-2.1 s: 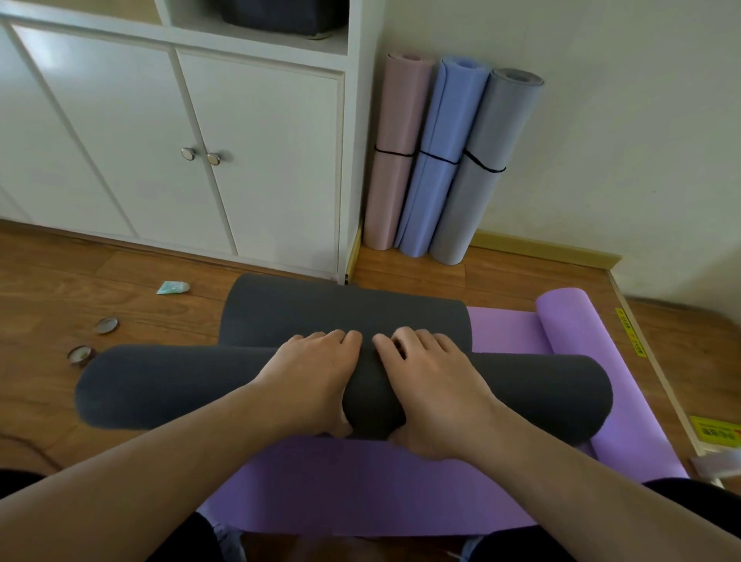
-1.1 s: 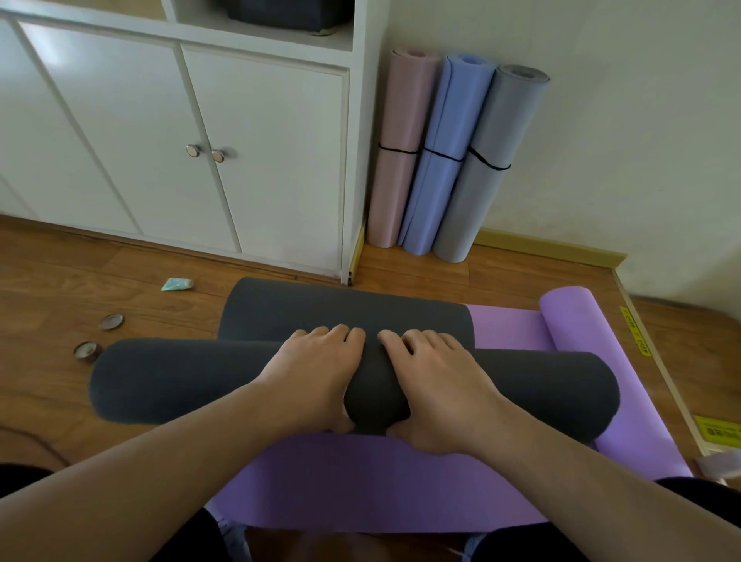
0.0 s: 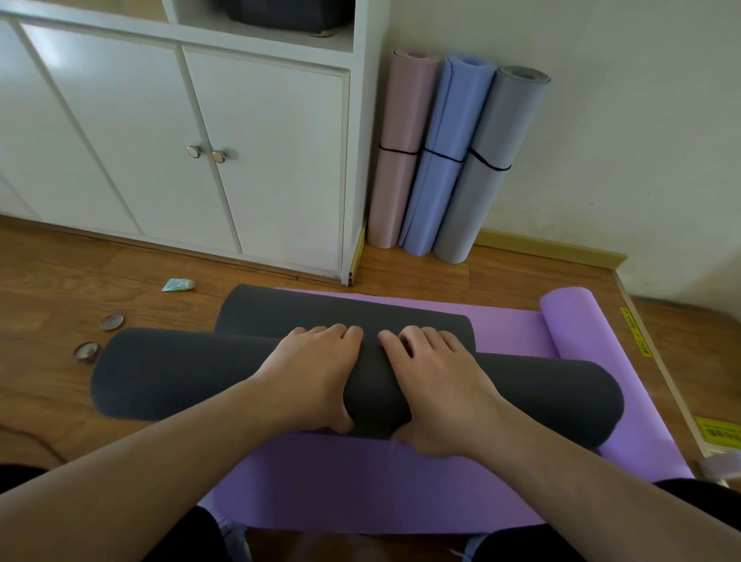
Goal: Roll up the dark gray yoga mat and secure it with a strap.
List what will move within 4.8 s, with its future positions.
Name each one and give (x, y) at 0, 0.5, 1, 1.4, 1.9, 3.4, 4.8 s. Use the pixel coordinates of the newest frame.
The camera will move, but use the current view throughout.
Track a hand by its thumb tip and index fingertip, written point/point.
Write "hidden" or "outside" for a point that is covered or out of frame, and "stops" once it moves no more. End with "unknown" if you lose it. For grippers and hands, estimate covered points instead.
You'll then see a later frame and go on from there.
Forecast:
left hand: (362, 415)/(367, 340) (366, 414)/(369, 334) (367, 415)/(365, 335) (360, 414)/(363, 329) (352, 425)/(359, 344) (352, 436)/(360, 345) (359, 415)/(362, 338)
right hand: (387, 428)/(379, 327) (386, 424)/(380, 319) (383, 419)/(380, 319) (380, 414)/(381, 330) (382, 418)/(388, 348) (383, 421)/(382, 346) (390, 425)/(380, 320)

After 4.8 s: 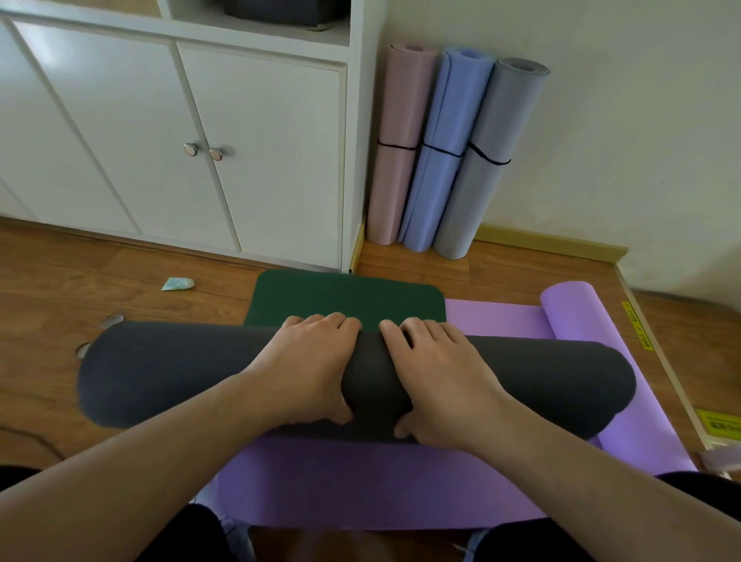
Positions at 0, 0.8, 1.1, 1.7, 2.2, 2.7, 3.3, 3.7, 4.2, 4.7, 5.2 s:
dark gray yoga mat with green underside: (369, 379) (371, 383) (369, 380) (365, 379) (363, 377) (367, 381) (372, 392) (369, 392) (366, 400) stops
left hand: (359, 412)/(361, 335) (356, 420)/(362, 327) (367, 415)/(365, 333) (364, 414)/(358, 330) (364, 408)/(359, 328) (356, 411)/(360, 327) (363, 426)/(366, 338) (360, 428)/(369, 333) (366, 430)/(365, 352) (358, 429)/(365, 340) (356, 429)/(361, 342)
right hand: (391, 421)/(379, 317) (386, 415)/(381, 328) (391, 419)/(385, 316) (391, 413)/(382, 314) (391, 420)/(375, 311) (383, 419)/(380, 315) (380, 422)/(375, 330) (383, 421)/(376, 327) (383, 433)/(372, 341) (386, 439)/(367, 321) (383, 433)/(368, 320)

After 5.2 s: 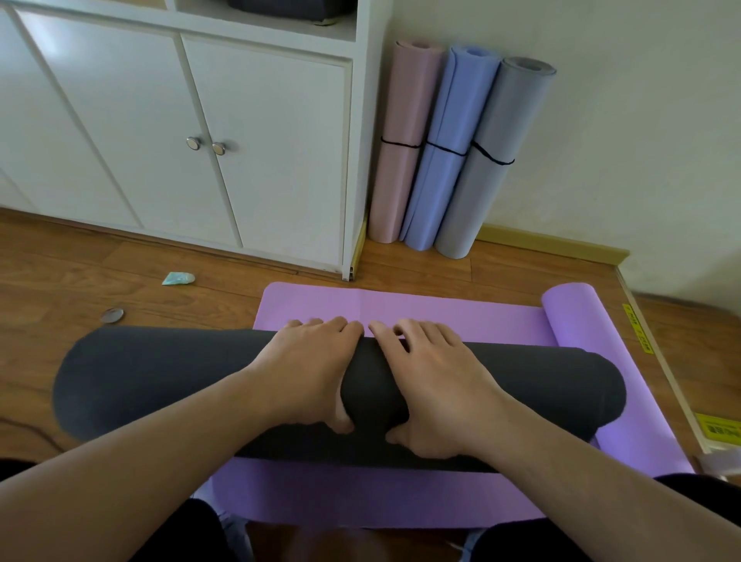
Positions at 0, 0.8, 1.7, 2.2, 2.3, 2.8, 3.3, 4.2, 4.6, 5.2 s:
dark gray yoga mat with green underside: (367, 399) (365, 405) (370, 396) (369, 399) (369, 400) (372, 397) (365, 398) (369, 391) (360, 386) (362, 377)
left hand: (357, 427)/(363, 340) (363, 437)/(369, 353) (353, 421)/(363, 332) (355, 435)/(374, 328) (358, 426)/(374, 332) (360, 439)/(376, 317) (357, 428)/(371, 336) (355, 428)/(368, 320) (359, 417)/(364, 329) (360, 406)/(366, 316)
right hand: (384, 431)/(371, 318) (379, 439)/(372, 337) (379, 423)/(385, 335) (379, 427)/(381, 334) (378, 428)/(380, 337) (384, 426)/(382, 333) (382, 428)/(374, 327) (376, 417)/(379, 326) (380, 419)/(370, 316) (385, 417)/(374, 307)

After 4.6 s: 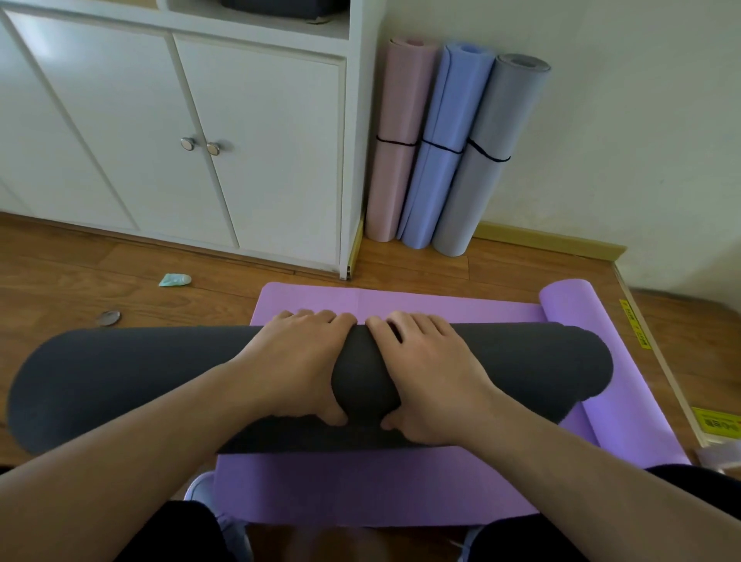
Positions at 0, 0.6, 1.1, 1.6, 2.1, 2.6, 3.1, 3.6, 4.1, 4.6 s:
left hand: (356, 417)/(360, 328) (357, 406)/(362, 315) (354, 414)/(368, 320) (362, 420)/(368, 317) (360, 411)/(358, 323) (353, 420)/(364, 330) (353, 431)/(365, 322) (356, 422)/(359, 335) (353, 408)/(366, 316) (361, 423)/(372, 317)
right hand: (377, 419)/(366, 315) (382, 416)/(370, 306) (379, 417)/(375, 321) (381, 412)/(370, 318) (381, 419)/(363, 307) (372, 416)/(369, 317) (375, 415)/(367, 319) (379, 418)/(361, 316) (369, 405)/(367, 299) (372, 415)/(369, 316)

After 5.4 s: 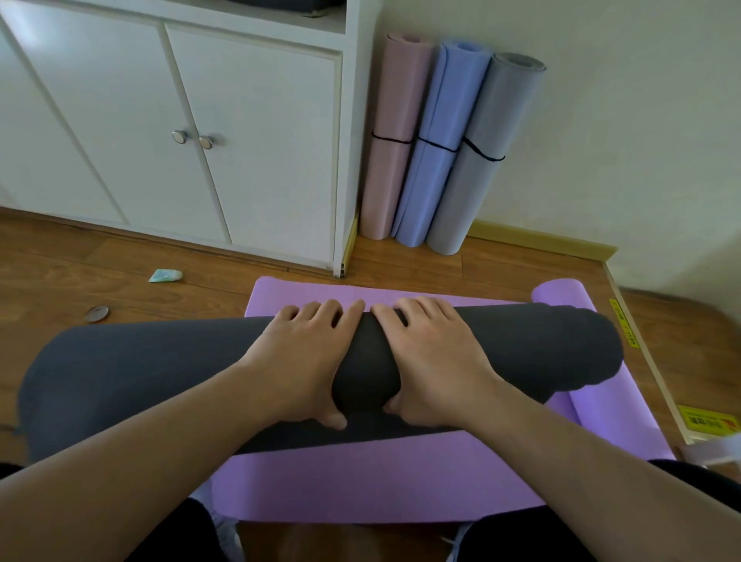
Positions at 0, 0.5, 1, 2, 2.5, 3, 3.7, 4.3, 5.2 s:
dark gray yoga mat with green underside: (359, 377) (353, 382) (363, 394) (358, 395) (348, 394) (354, 390) (350, 374) (355, 377) (355, 363)
left hand: (353, 416)/(366, 302) (353, 404)/(353, 320) (352, 416)/(374, 305) (349, 428)/(360, 316) (343, 419)/(344, 343) (340, 428)/(363, 312) (351, 404)/(356, 317) (352, 412)/(363, 318) (349, 400)/(358, 309)
right hand: (379, 402)/(371, 306) (382, 409)/(368, 307) (364, 414)/(371, 322) (377, 412)/(370, 322) (369, 424)/(351, 311) (366, 415)/(369, 318) (371, 407)/(360, 307) (377, 413)/(364, 299) (379, 406)/(365, 293)

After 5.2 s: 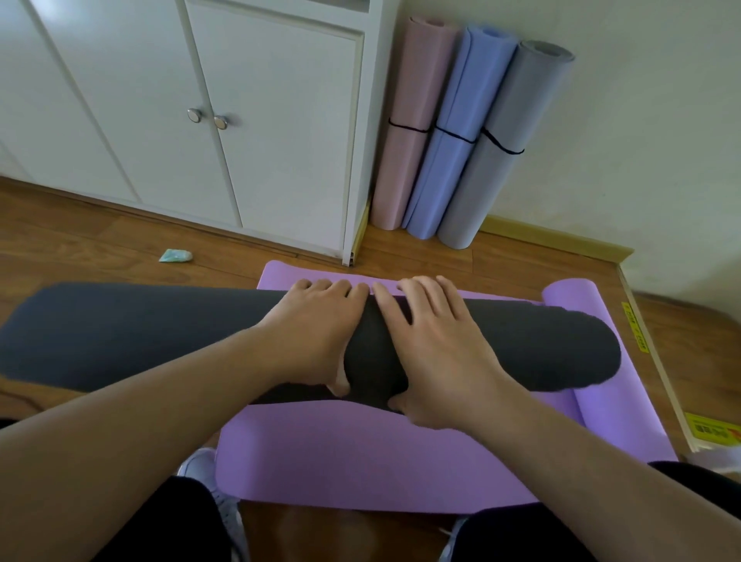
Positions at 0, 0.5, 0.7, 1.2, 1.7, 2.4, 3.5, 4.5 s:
dark gray yoga mat with green underside: (365, 351) (374, 347) (382, 326) (496, 197) (443, 259) (411, 266) (412, 320) (409, 326)
left hand: (357, 388)/(370, 297) (366, 405)/(381, 281) (371, 370)/(380, 277) (464, 303)/(422, 183) (496, 262)/(424, 149) (458, 293)/(387, 183) (389, 290)/(379, 300) (394, 235)/(392, 251)
right hand: (386, 396)/(378, 281) (385, 385)/(385, 285) (384, 366)/(388, 276) (500, 217)/(542, 173) (409, 317)/(463, 221) (428, 314)/(439, 243) (379, 131)/(433, 170) (378, 165)/(425, 205)

